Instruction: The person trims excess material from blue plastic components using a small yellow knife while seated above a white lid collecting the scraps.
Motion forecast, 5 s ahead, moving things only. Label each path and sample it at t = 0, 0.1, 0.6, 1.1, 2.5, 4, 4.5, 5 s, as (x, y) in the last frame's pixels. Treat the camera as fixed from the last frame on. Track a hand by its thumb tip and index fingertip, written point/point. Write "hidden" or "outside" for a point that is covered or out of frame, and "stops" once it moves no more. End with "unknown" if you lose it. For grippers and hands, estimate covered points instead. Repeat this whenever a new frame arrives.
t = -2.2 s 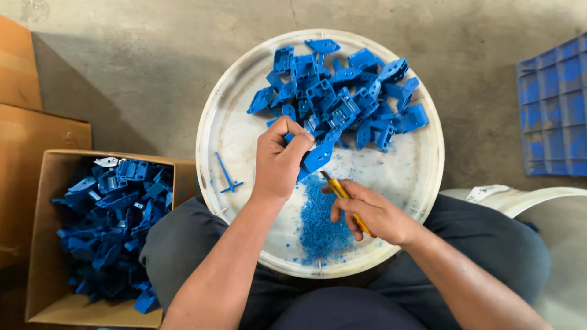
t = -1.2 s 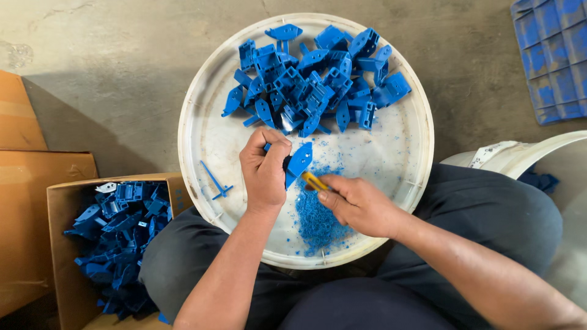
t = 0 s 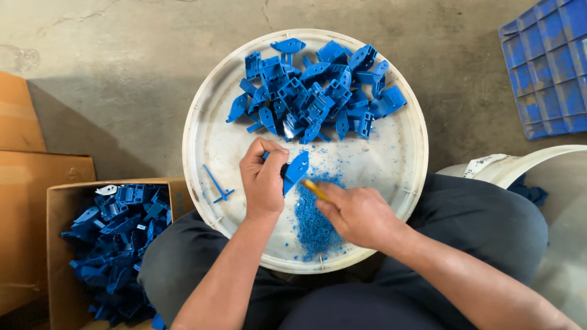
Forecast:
blue plastic component: (293, 171) (294, 170) (295, 172) (292, 170) (299, 175) (292, 174) (293, 177) (296, 182)
left hand: (281, 154)/(281, 159) (281, 152)/(281, 158) (284, 155)/(283, 161) (280, 153)/(280, 159) (289, 156)/(287, 162) (286, 158)/(284, 160) (288, 160)/(283, 161) (292, 163)/(288, 165)

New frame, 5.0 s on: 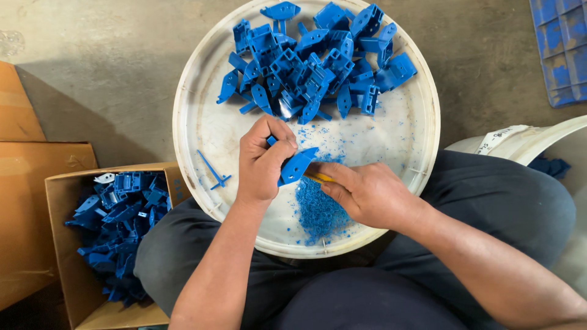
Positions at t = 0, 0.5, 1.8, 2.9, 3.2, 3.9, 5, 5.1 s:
blue plastic component: (294, 165) (288, 157) (326, 158) (306, 167) (305, 166) (304, 161) (297, 153) (297, 154)
small yellow utility knife: (325, 178) (314, 185) (353, 138) (328, 175) (326, 173) (327, 171) (334, 154) (334, 159)
left hand: (289, 144)/(285, 147) (281, 138)/(275, 141) (306, 148)/(325, 143) (319, 196)/(318, 158) (326, 192)/(320, 160) (333, 187)/(319, 156) (332, 170)/(307, 135) (334, 175)/(308, 137)
right hand: (326, 190)/(315, 168) (319, 196)/(306, 176) (344, 156)/(346, 165) (333, 183)/(331, 169) (331, 181)/(330, 168) (335, 180)/(332, 164) (339, 161)/(334, 150) (336, 166)/(334, 154)

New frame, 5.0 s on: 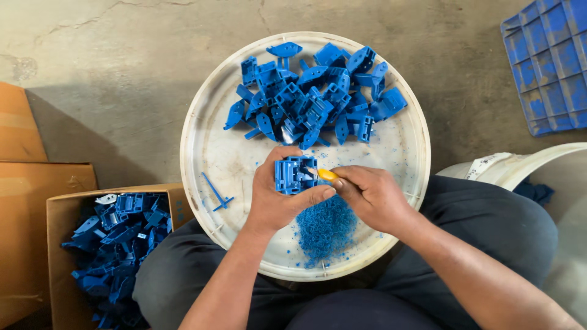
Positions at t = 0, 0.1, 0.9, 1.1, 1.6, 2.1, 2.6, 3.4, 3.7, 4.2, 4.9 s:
blue plastic component: (295, 175) (295, 177) (301, 182) (301, 182) (302, 180) (306, 183) (307, 187) (304, 181) (309, 185) (307, 182) (303, 179)
left hand: (329, 192)/(304, 158) (330, 196)/(305, 160) (331, 206)/(315, 169) (333, 200)/(314, 170) (331, 194)/(308, 160) (325, 193)/(315, 166) (323, 197)/(317, 172) (335, 192)/(307, 160) (339, 193)/(311, 165) (337, 190)/(311, 166) (334, 190)/(308, 161)
right hand: (335, 183)/(330, 173) (332, 188)/(329, 176) (331, 194)/(328, 181) (333, 191)/(328, 178) (337, 181)/(334, 174) (334, 183)/(335, 181) (331, 186)/(329, 184) (336, 175)/(331, 174) (337, 179)/(331, 181) (336, 190)/(327, 183) (334, 188)/(323, 171)

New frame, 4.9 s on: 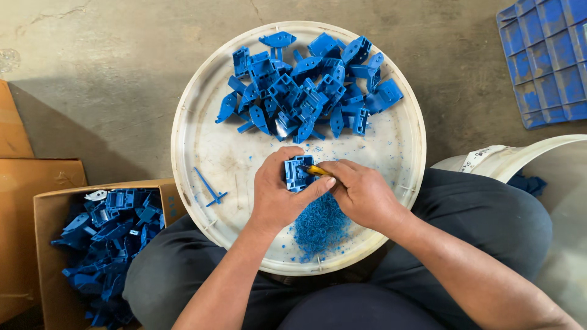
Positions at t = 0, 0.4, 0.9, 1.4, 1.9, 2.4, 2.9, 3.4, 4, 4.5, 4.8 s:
small yellow utility knife: (320, 171) (323, 170) (321, 172) (321, 172) (320, 173) (320, 178) (316, 191) (321, 184) (319, 185) (317, 185) (319, 180)
left hand: (331, 183)/(304, 155) (327, 180)/(303, 154) (328, 182)/(306, 156) (327, 182)/(305, 157) (326, 184)/(305, 159) (327, 191)/(307, 164) (316, 207)/(309, 171) (315, 203)/(307, 166) (317, 207)/(311, 167) (320, 197)/(307, 167) (321, 198)/(308, 165)
right hand: (330, 182)/(319, 165) (333, 182)/(323, 163) (332, 180)/(320, 163) (332, 180)/(319, 160) (333, 182)/(319, 163) (332, 187)/(318, 168) (325, 195)/(318, 195) (324, 188)/(319, 175) (322, 193)/(320, 177) (329, 193)/(319, 176) (324, 187)/(320, 175)

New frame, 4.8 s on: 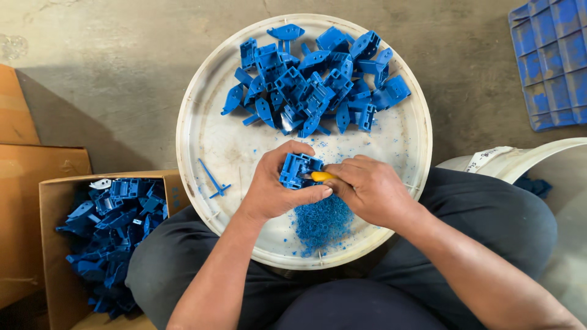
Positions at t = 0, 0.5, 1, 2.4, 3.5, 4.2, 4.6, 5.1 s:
blue plastic component: (300, 171) (305, 176) (303, 174) (308, 178) (295, 169) (320, 210) (312, 204) (304, 207)
small yellow utility knife: (325, 176) (326, 181) (326, 182) (330, 173) (353, 157) (340, 200) (338, 207) (334, 202)
left hand: (326, 194)/(314, 161) (326, 204)/(319, 165) (325, 199)/(314, 160) (324, 189)/(317, 159) (324, 187)/(298, 151) (315, 232)/(310, 197) (288, 192)/(291, 167) (302, 188)/(305, 183)
right hand: (330, 183)/(326, 171) (328, 186)/(329, 181) (329, 186)/(326, 178) (331, 175)/(340, 179) (354, 160)/(353, 154) (325, 209)/(327, 204) (327, 213)/(322, 214) (343, 210)/(331, 194)

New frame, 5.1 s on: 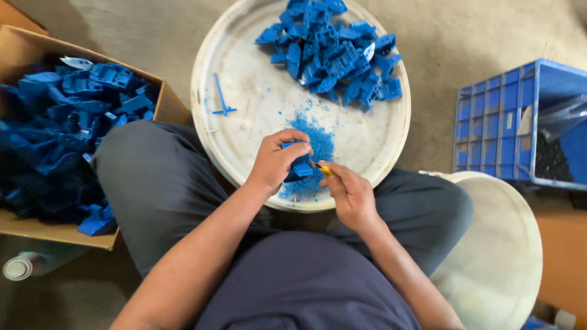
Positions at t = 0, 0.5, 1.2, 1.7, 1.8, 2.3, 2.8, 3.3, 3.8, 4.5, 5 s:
blue plastic component: (299, 165) (304, 175) (307, 187) (307, 186) (307, 186) (307, 183) (307, 187) (306, 188) (308, 164) (314, 165) (304, 173)
small yellow utility knife: (326, 170) (330, 173) (331, 183) (330, 185) (329, 185) (333, 183) (331, 184) (330, 186) (334, 178) stops
left hand: (306, 147)/(308, 144) (312, 154)/(315, 154) (315, 165)/(315, 164) (312, 165)/(312, 165) (311, 165)/(312, 165) (313, 162)/(314, 156) (312, 166)/(312, 161) (311, 168)/(312, 165) (311, 143)/(301, 125) (325, 169)/(317, 138) (304, 137)/(314, 142)
right hand: (332, 178)/(325, 163) (328, 175)/(324, 166) (309, 187)/(328, 184) (310, 186)/(332, 191) (310, 186)/(330, 193) (308, 188)/(331, 188) (308, 187)/(330, 188) (310, 186)/(329, 188) (308, 193)/(332, 187) (309, 191)/(318, 198) (311, 186)/(315, 173)

